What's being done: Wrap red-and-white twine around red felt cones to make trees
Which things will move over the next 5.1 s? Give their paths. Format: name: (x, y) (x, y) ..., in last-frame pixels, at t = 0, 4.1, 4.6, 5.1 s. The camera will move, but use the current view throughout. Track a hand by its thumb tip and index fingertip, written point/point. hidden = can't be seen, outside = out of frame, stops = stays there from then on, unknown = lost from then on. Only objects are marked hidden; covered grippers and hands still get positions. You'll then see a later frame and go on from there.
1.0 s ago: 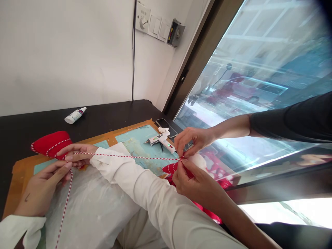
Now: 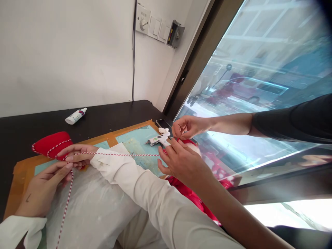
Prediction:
left hand: (71, 164)/(72, 167) (75, 168)/(70, 165) stops

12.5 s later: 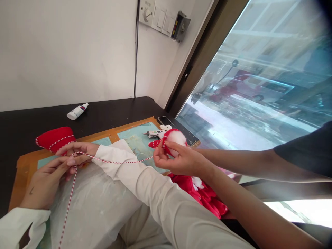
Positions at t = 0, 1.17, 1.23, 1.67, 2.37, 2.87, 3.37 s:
red felt cone wrapped in twine: (57, 140) (30, 142) (31, 140) (39, 136) (43, 137) stops
stuffed red felt cone wrapped in twine: (171, 142) (171, 142) (171, 142) (148, 162) (49, 125) (82, 135) (84, 144)
red-and-white twine: (76, 167) (59, 210) outside (66, 177) (73, 181) (75, 177) (74, 182)
left hand: (76, 159)/(72, 163) (114, 162)/(117, 138) (139, 179)/(141, 140) (146, 171)/(147, 153) (12, 139)/(45, 127) (56, 141)/(77, 136) (74, 152)/(82, 141)
right hand: (151, 148)/(150, 150) (180, 180)/(174, 185) (184, 177)/(178, 179) (147, 140)/(153, 143) (95, 154)/(85, 147) (97, 122)/(92, 120) (100, 123)/(94, 127)

